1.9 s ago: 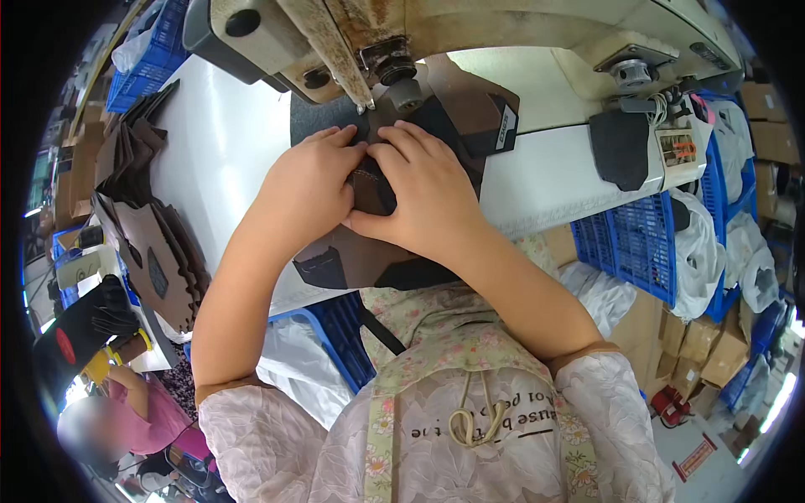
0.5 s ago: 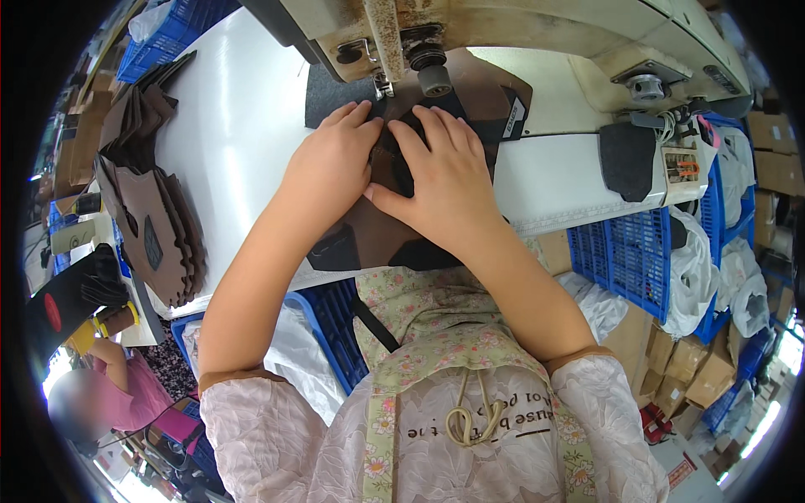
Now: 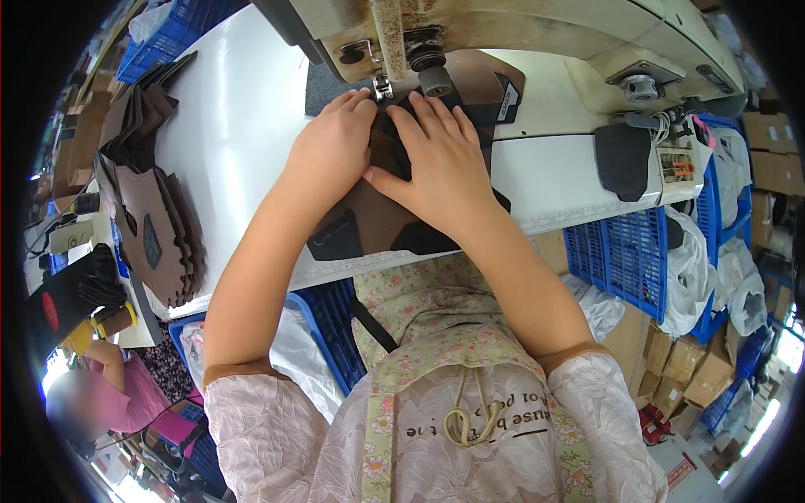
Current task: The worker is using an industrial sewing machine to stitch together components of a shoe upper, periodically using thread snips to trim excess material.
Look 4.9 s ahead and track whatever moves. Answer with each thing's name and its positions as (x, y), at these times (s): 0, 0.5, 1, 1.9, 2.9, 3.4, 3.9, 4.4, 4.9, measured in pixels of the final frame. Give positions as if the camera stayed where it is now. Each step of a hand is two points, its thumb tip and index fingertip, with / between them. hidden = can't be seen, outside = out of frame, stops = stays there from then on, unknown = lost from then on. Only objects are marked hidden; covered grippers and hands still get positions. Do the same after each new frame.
brown and dark grey shoe upper: (396, 123) (405, 117) (401, 115) (393, 110) (399, 108) (396, 107) (393, 104) (391, 97) (387, 97)
left hand: (348, 141)/(369, 107) (315, 154)/(348, 113) (366, 175)/(372, 123) (350, 119)/(359, 93) (348, 119)/(356, 92) (346, 113)/(355, 87) (350, 107)/(357, 85) (350, 97)/(352, 79) (347, 98)/(347, 89)
right hand: (375, 175)/(400, 109) (377, 175)/(411, 110) (421, 160)/(424, 99) (395, 160)/(392, 135) (397, 163)/(390, 143) (400, 160)/(391, 140) (406, 158)/(395, 126) (408, 149)/(391, 117) (395, 163)/(385, 134)

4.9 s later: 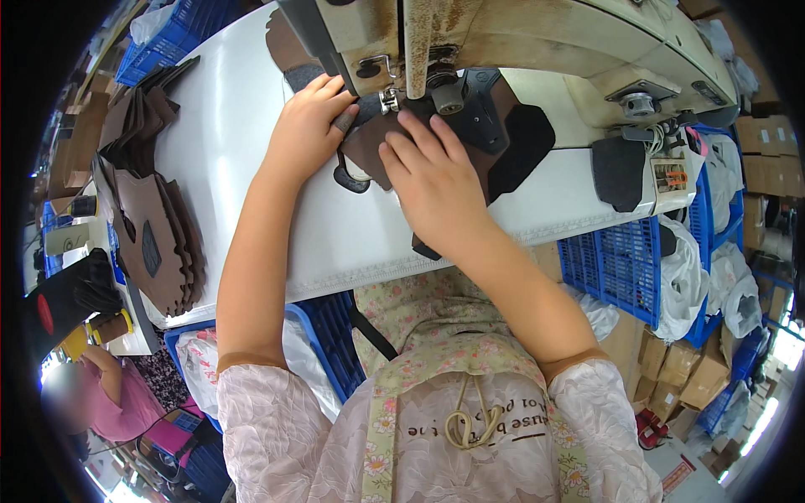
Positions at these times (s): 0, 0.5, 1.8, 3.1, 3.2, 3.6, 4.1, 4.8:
brown and dark grey shoe upper: (392, 111) (374, 114) (375, 119) (376, 112) (374, 114) (373, 114) (372, 107) (374, 116)
left hand: (353, 110)/(352, 101) (343, 157)/(344, 114) (324, 159)/(361, 122) (328, 161)/(364, 126) (326, 168)/(362, 135) (334, 171)/(367, 137) (345, 159)/(374, 124) (340, 160)/(366, 139)
right hand: (400, 176)/(390, 147) (446, 158)/(423, 132) (429, 154)/(411, 135) (438, 147)/(413, 132) (435, 148)/(411, 134) (428, 146)/(410, 134) (424, 137)/(414, 124) (414, 144)/(405, 131)

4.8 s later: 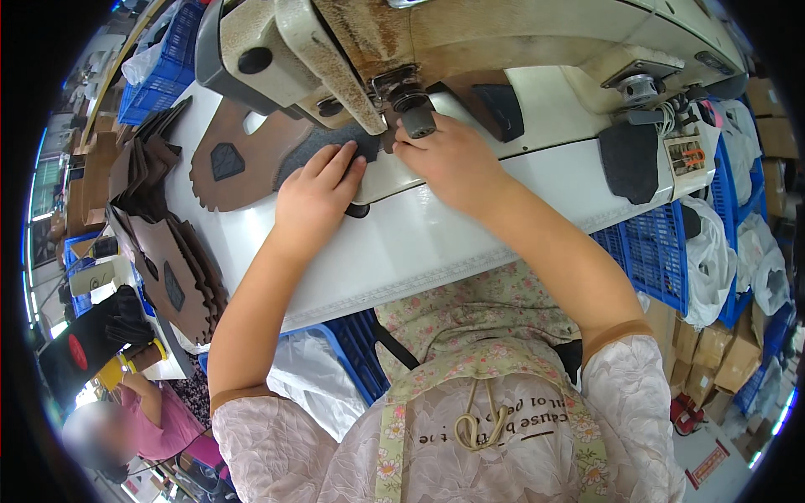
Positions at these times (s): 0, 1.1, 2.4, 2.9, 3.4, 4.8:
left hand: (340, 184)/(362, 159) (355, 173)/(361, 156) (343, 174)/(368, 153) (331, 176)/(360, 148) (365, 128)/(352, 103) (365, 123)/(348, 109)
right hand: (410, 159)/(398, 147) (414, 151)/(399, 144) (412, 151)/(396, 145) (420, 133)/(418, 114) (395, 122)/(415, 119) (401, 128)/(417, 138)

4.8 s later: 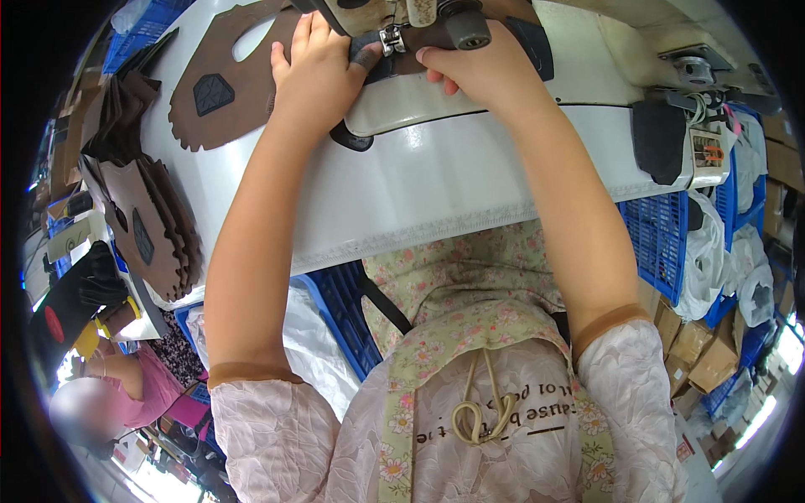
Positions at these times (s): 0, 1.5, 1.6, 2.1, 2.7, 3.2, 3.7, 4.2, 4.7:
left hand: (373, 51)/(354, 37) (371, 58)/(353, 37) (372, 59)/(353, 43) (365, 53)/(349, 51) (367, 52)/(352, 46) (369, 52)/(350, 45) (368, 53)/(349, 44) (371, 56)/(352, 46) (368, 67)/(349, 52)
right hand: (417, 57)/(434, 71) (417, 68)/(431, 72) (417, 68)/(431, 73) (422, 54)/(434, 72) (415, 67)/(437, 78) (417, 65)/(436, 78) (417, 66)/(435, 75) (417, 69)/(437, 77) (426, 70)/(438, 75)

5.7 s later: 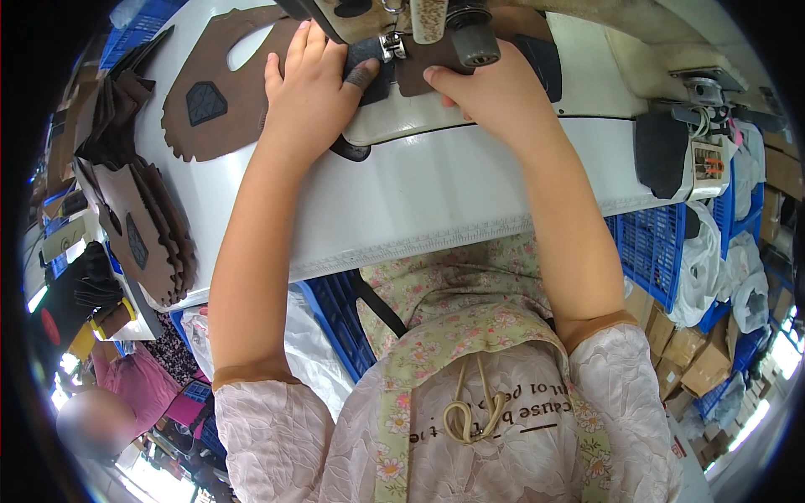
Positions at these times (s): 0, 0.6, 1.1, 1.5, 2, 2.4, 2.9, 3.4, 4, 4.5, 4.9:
left hand: (368, 66)/(344, 53) (368, 63)/(348, 42) (368, 67)/(351, 42) (370, 67)/(353, 41) (370, 67)/(354, 37) stops
right hand: (427, 77)/(452, 77) (429, 75)/(451, 77) (429, 76)/(450, 72) (430, 73)/(448, 75) (431, 74)/(446, 77) (430, 73)/(448, 75) (438, 75)/(454, 69) (428, 54)/(444, 70) (441, 59)/(441, 45) (438, 58)/(439, 43) (429, 51)/(435, 41)

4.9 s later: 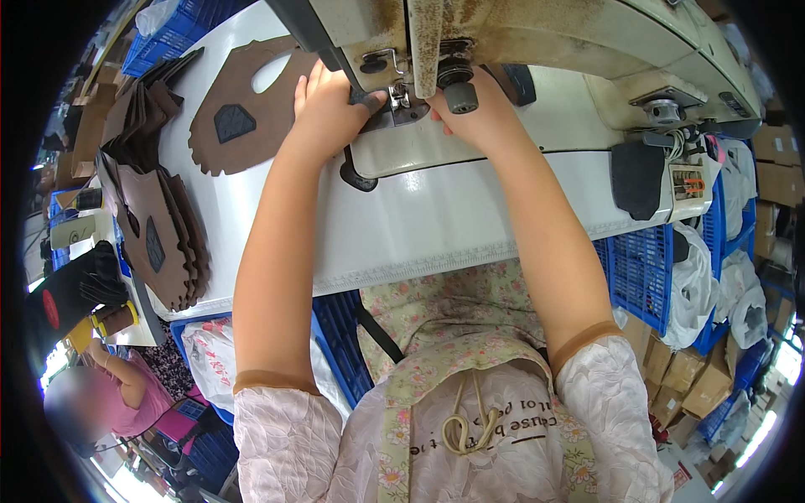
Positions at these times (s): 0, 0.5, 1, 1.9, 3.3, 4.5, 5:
brown and dark grey shoe upper: (369, 92) (365, 89) (364, 90) (363, 89) (322, 95) (301, 82) (313, 73)
orange-handled thread snips: (687, 184) (687, 184) (687, 184) (687, 184) (668, 178) (345, 138) (447, 163)
left hand: (380, 100)/(366, 76) (383, 97)/(378, 78) (376, 96)/(373, 81) (377, 93)/(372, 76) (338, 108)/(335, 95) (387, 129)/(380, 98) (366, 106)/(370, 74)
right hand: (429, 98)/(434, 89) (426, 94)/(435, 96) (419, 91)/(431, 103) (417, 94)/(429, 86) (681, 189)/(678, 177) (327, 141)/(418, 28) (413, 154)/(385, 118)

